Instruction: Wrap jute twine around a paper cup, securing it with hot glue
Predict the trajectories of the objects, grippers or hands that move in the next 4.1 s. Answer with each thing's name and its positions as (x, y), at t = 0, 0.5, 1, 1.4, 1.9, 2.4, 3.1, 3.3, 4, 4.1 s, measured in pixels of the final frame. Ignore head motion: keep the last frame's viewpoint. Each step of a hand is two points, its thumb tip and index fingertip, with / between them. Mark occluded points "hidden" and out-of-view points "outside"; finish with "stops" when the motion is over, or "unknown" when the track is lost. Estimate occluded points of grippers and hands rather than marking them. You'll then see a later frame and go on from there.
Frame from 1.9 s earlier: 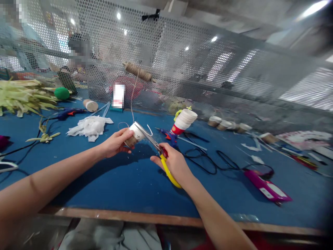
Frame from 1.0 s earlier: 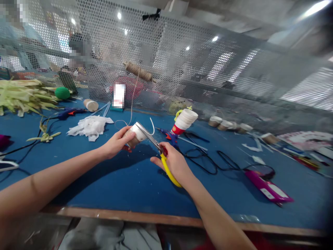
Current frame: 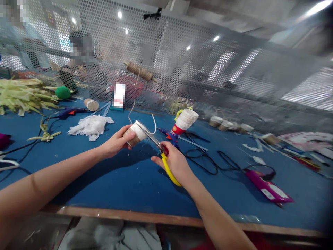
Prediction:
thin white paper rim strip: (155, 125) (151, 126) (153, 124) (151, 126) (148, 123) (149, 121) (146, 121) (144, 124) stops

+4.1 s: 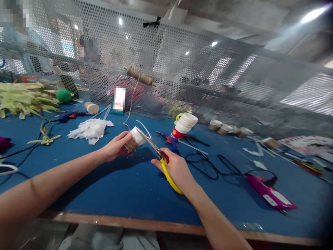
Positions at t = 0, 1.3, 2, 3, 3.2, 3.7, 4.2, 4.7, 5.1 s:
twine-wrapped paper cup: (134, 140) (135, 140) (135, 138) (144, 153) (143, 153) (142, 151) (142, 159) stops
red and yellow scissors: (161, 157) (160, 157) (165, 151) stops
thin white paper rim strip: (145, 128) (145, 136) (137, 140) stops
left hand: (133, 134)/(136, 135) (136, 140)/(137, 135) (132, 135)/(137, 136) (142, 167)/(147, 146) (141, 166)/(146, 146) (144, 162)/(145, 145) (144, 153)/(144, 152) (145, 156)/(144, 151) (146, 161)/(145, 149)
right hand: (151, 159)/(157, 154) (150, 159)/(156, 154) (162, 155)/(165, 148) (152, 155)/(156, 148) (153, 156)/(157, 148) (155, 155)/(159, 147) (151, 159)/(156, 146) (155, 155)/(157, 146) (153, 157)/(156, 147)

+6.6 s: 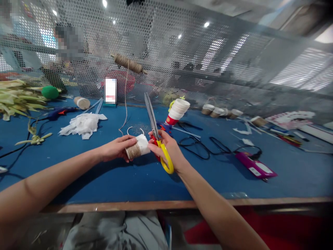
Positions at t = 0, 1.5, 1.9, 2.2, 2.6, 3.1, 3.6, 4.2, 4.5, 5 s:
twine-wrapped paper cup: (137, 147) (130, 136) (134, 139) (133, 138) (133, 142) (134, 144) (134, 145) (134, 142) stops
red and yellow scissors: (158, 142) (158, 139) (160, 142) (159, 145) (156, 149) stops
left hand: (137, 139)/(139, 141) (134, 134)/(133, 132) (136, 151)/(136, 132) (138, 147)/(136, 134) (140, 153)/(139, 137) (141, 157)/(140, 137) (140, 157)/(140, 136) (142, 153)/(139, 138) (145, 155)/(143, 139) (145, 152)/(141, 143)
right hand: (146, 148)/(150, 134) (147, 143)/(153, 133) (158, 146)/(160, 138) (156, 147)/(159, 142) (140, 146)/(143, 151) (141, 147)/(144, 151) (141, 145)/(144, 150) (144, 144)/(145, 148) (144, 146)/(148, 150) (150, 138)/(148, 142)

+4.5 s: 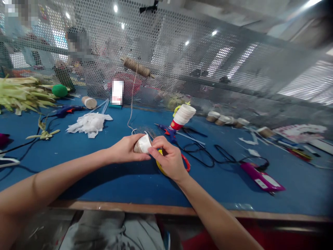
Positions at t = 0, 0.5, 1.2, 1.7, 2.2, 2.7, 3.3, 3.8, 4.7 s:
twine-wrapped paper cup: (143, 145) (143, 145) (142, 146) (143, 147) (145, 150) (146, 152) (145, 149) (146, 154) (137, 132)
red and yellow scissors: (163, 153) (163, 153) (163, 153) (163, 153) (163, 153) (163, 153) (163, 153) (163, 153) (167, 144)
left hand: (150, 158)/(148, 142) (150, 155)/(147, 146) (147, 159)/(146, 136) (147, 159)/(147, 135) (145, 160)/(148, 138) (145, 165)/(148, 146) (148, 165)/(148, 142) (147, 171)/(151, 151) (135, 140)/(141, 130)
right hand: (150, 149)/(154, 153) (157, 141)/(154, 145) (147, 150)/(150, 154) (149, 149)/(154, 155) (150, 146)/(153, 151) (153, 144)/(153, 145) (157, 138)/(157, 145) (151, 145)/(152, 148) (166, 147)/(170, 142)

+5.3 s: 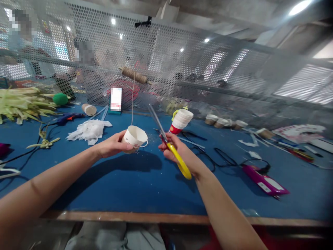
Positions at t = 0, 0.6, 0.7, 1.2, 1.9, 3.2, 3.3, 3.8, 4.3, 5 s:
red and yellow scissors: (167, 142) (164, 152) (164, 153) (163, 152) (164, 153) stops
left hand: (133, 148)/(139, 137) (135, 156)/(139, 138) (135, 156)/(139, 139) (134, 156)/(139, 140) (132, 154)/(138, 139) (127, 151)/(137, 137) (128, 151)/(137, 137) (125, 147)/(136, 139) (125, 147)/(136, 140) (122, 132)/(136, 140)
right hand: (160, 154)/(160, 138) (153, 161)/(157, 145) (153, 161)/(157, 146) (153, 161)/(156, 148) (155, 161)/(158, 149) (158, 161)/(161, 150) (158, 162)/(161, 150) (158, 162)/(161, 151) (158, 162)/(161, 151) (161, 166)/(162, 148)

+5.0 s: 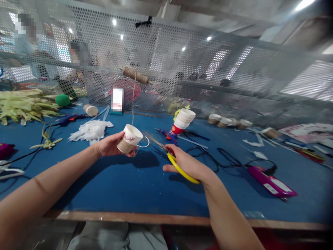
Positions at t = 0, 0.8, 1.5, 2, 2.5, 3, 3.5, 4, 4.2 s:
twine-wrapped paper cup: (130, 140) (135, 137) (115, 119) (124, 128) (133, 137) (134, 141) (136, 144) (137, 144) (139, 144)
red and yellow scissors: (168, 152) (170, 162) (173, 164) stops
thin white paper rim strip: (148, 143) (148, 143) (136, 136) (161, 119) hidden hidden hidden hidden hidden
left hand: (123, 132)/(137, 140) (137, 144)/(137, 134) (123, 125)/(115, 116) (129, 136)/(123, 123) (138, 147)/(132, 130) (145, 151)/(140, 135) (146, 154)/(140, 141) (145, 156)/(140, 137) (143, 155)/(140, 135)
right hand: (162, 167)/(163, 148) (169, 156)/(172, 156) (143, 142)/(141, 145) (173, 113)/(166, 117) (185, 131)/(174, 133) (137, 138)/(139, 143) (141, 139)/(144, 144) (142, 138)/(144, 144) (148, 131)/(147, 142)

